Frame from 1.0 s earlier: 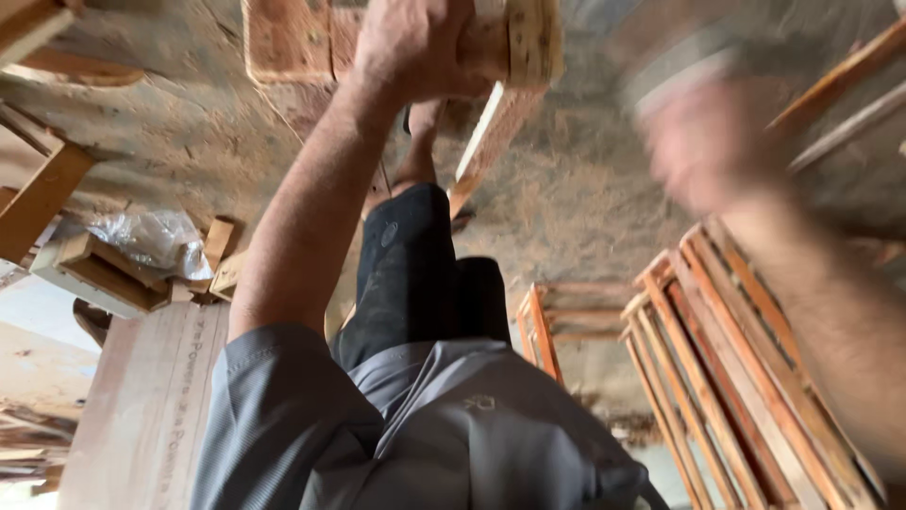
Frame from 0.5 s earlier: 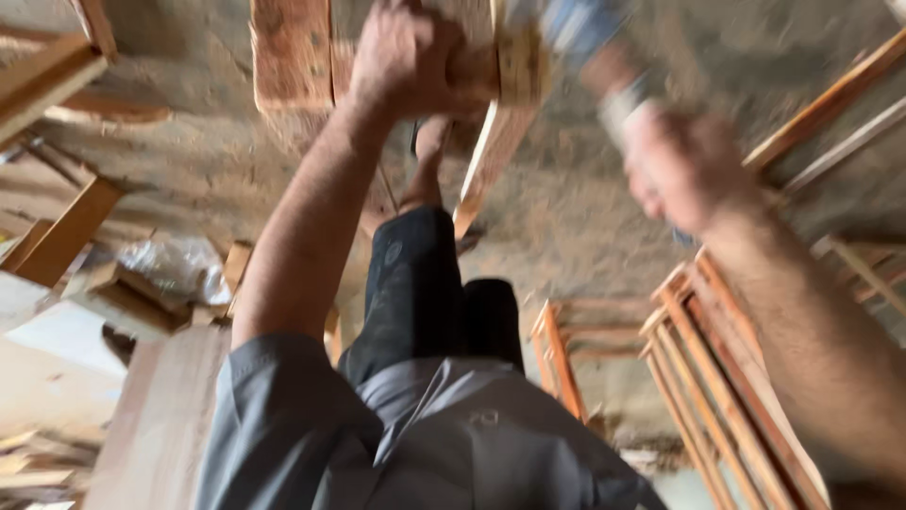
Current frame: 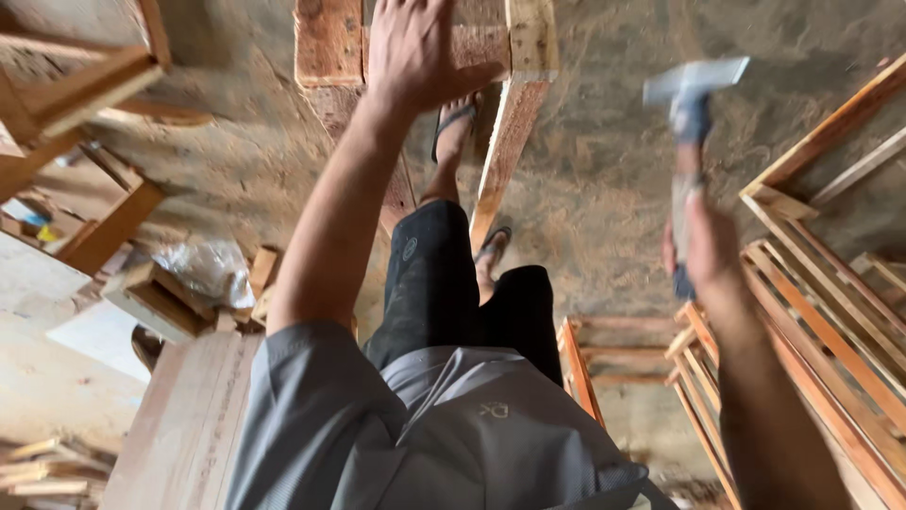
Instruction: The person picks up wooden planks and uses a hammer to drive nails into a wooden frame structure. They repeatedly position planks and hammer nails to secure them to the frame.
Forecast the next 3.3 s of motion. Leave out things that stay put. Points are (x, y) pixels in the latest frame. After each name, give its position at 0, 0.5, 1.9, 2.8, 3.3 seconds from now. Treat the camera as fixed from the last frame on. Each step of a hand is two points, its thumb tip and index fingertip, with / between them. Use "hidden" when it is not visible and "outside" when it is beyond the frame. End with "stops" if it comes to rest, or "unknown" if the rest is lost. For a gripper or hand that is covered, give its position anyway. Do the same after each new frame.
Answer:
hammer with taped wooden handle: (689, 153) (623, 347) outside (466, 72) (494, 127)
left hand: (478, 43)/(467, 1) (411, 279)/(413, 262) (539, 162)/(538, 150) (503, 53)/(508, 40) (512, 32)/(512, 32)
right hand: (700, 197)/(671, 232) (623, 346)/(621, 378) (848, 34)/(871, 3) (490, 81)/outside (511, 127)/(500, 64)

